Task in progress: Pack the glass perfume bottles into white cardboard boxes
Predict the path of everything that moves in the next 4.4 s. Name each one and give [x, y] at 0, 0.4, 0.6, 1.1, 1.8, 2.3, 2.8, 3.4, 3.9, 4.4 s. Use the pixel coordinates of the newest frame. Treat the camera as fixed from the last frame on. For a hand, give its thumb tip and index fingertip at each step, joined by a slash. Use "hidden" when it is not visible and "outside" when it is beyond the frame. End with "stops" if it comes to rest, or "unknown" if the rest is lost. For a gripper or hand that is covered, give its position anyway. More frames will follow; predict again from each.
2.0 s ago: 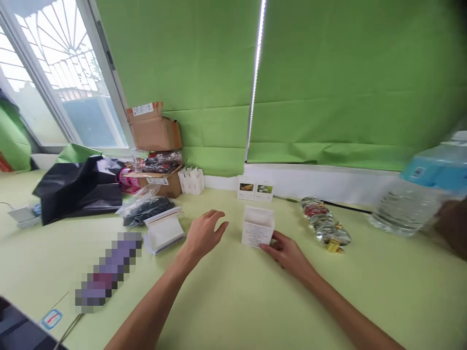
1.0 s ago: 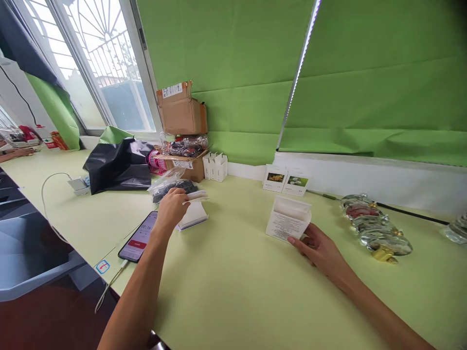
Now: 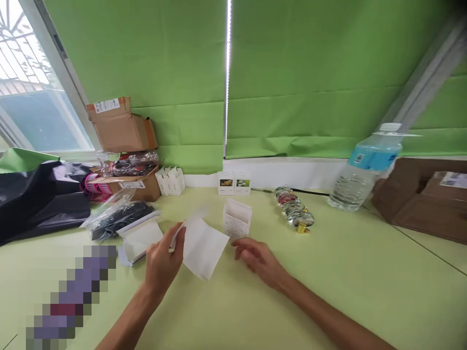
white printed perfume box: [237, 221] [237, 221] [237, 221] [237, 221] [237, 221] [237, 221] [246, 230] [250, 230] stops
white folded cardboard insert: [202, 247] [223, 254] [228, 247] [230, 251] [223, 246] [250, 196] [252, 194] [254, 199] stops
left hand: [183, 233]/[183, 225] [207, 254]/[214, 237] [218, 265]/[227, 245] [233, 279]/[222, 236] [229, 265]/[206, 227] [214, 192]/[216, 190] [240, 220]/[240, 207] [239, 217]/[236, 212] [237, 212]/[235, 208] [240, 216]/[241, 211]
right hand: [241, 251]/[236, 253] [239, 242]/[228, 241] [248, 235]/[229, 239] [239, 240]/[231, 238] [225, 253]/[221, 239] [253, 195]/[248, 194] [261, 190]/[257, 191] [259, 200]/[257, 197] stops

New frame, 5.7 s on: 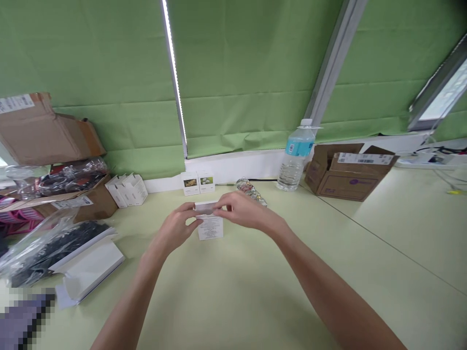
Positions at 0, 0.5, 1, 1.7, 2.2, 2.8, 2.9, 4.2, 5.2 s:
glass perfume bottle: [260, 203] [260, 203] [260, 203] [266, 215] [258, 233] [253, 236] [249, 238] stops
gold bottle cap: [260, 214] [260, 214] [260, 214] [263, 224] [266, 243] stops
left hand: [200, 219]/[205, 216] [208, 213]/[209, 206] [254, 259]/[254, 268] [246, 249]/[245, 254] [246, 247]/[239, 234] [251, 243]/[246, 236] [247, 244]/[242, 237] stops
right hand: [219, 213]/[218, 218] [274, 199]/[272, 204] [267, 207]/[263, 198] [272, 218]/[268, 211] [269, 238]/[260, 229] [270, 235]/[268, 235] [267, 228]/[264, 227] [247, 231]/[240, 227] [258, 224]/[250, 222]

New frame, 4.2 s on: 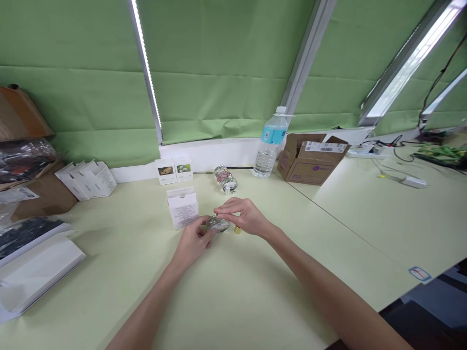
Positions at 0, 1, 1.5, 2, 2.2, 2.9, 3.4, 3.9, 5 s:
glass perfume bottle: [217, 225] [218, 223] [218, 223] [214, 225] [213, 225] [215, 225] [216, 226] [193, 195] [185, 198]
gold bottle cap: [238, 229] [238, 229] [234, 202] [219, 212] [219, 212] [218, 213] [218, 213] [211, 184] [184, 195]
left hand: [217, 230]/[215, 221] [217, 230]/[215, 222] [217, 230]/[216, 222] [216, 230]/[215, 222] [216, 230]/[215, 222] [212, 229]/[208, 219] [179, 211]/[176, 199] [177, 211]/[181, 206] [178, 212]/[176, 201]
right hand: [220, 216]/[213, 212] [231, 209]/[224, 208] [232, 206]/[228, 203] [219, 216]/[209, 209] [217, 217]/[209, 211] [217, 226]/[223, 225] [218, 227]/[225, 226] [201, 200]/[202, 192] [183, 201]/[191, 205]

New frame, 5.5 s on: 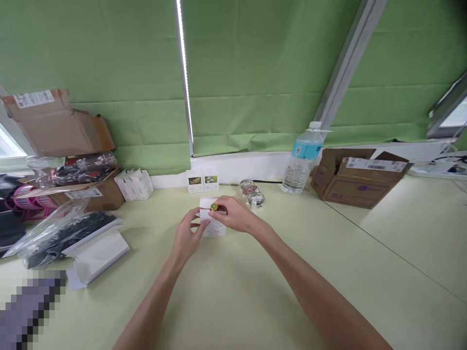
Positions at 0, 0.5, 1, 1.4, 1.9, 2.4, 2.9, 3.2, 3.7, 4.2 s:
white printed perfume box: [214, 225] [209, 226] [214, 225] [215, 224] [214, 224] [214, 224] [214, 225] [214, 225] [213, 220] [206, 219]
right hand: [212, 213]/[219, 218] [206, 222]/[213, 221] [222, 213]/[217, 205] [225, 215]/[221, 215] [224, 209]/[217, 208] [223, 214]/[216, 210] [222, 210]/[214, 208] [223, 213]/[217, 211] [219, 231]/[221, 208] [214, 231]/[211, 218]

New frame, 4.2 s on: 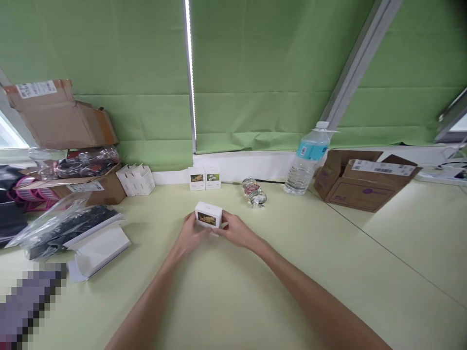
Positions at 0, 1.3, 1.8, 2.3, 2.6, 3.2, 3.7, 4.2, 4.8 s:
white printed perfume box: [208, 217] [196, 180] stops
white printed perfume box: [148, 180] [148, 180] [144, 178] [149, 181] [178, 185] [207, 219] [210, 216] stops
white folded cardboard insert: [100, 248] [100, 248] [100, 248] [100, 248] [100, 248] [100, 248] [100, 248] [105, 247] [180, 253]
left hand: [208, 227]/[206, 215] [192, 209]/[195, 214] unknown
right hand: [216, 229]/[213, 216] [198, 190]/[202, 199] [136, 190]/[142, 179] [144, 182]/[145, 182] [178, 186]/[179, 187] [210, 219]/[210, 217] [209, 264]/[218, 280] [209, 265]/[215, 280] [203, 290]/[199, 264]

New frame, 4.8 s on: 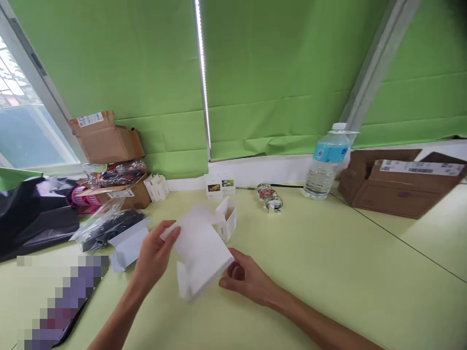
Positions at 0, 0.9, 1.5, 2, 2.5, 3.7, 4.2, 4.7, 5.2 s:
white printed perfume box: [227, 220] [227, 220] [227, 220] [227, 220] [228, 221] [247, 245] [246, 242] stops
white folded cardboard insert: [200, 251] [221, 255] [242, 236] [253, 221] [263, 209] [249, 214] [250, 213] [247, 213] [244, 213]
left hand: [180, 231]/[181, 228] [217, 267]/[214, 251] [234, 255]/[233, 235] [265, 258]/[258, 227] [231, 224]/[225, 215] [242, 239]/[233, 227] [238, 237]/[231, 226] stops
right hand: [221, 284]/[217, 262] [231, 258]/[226, 254] [245, 244]/[240, 228] [258, 224]/[255, 232] [272, 212]/[267, 215] [257, 220]/[252, 214] [254, 215]/[250, 212] [253, 210]/[255, 210] [249, 209]/[249, 207]

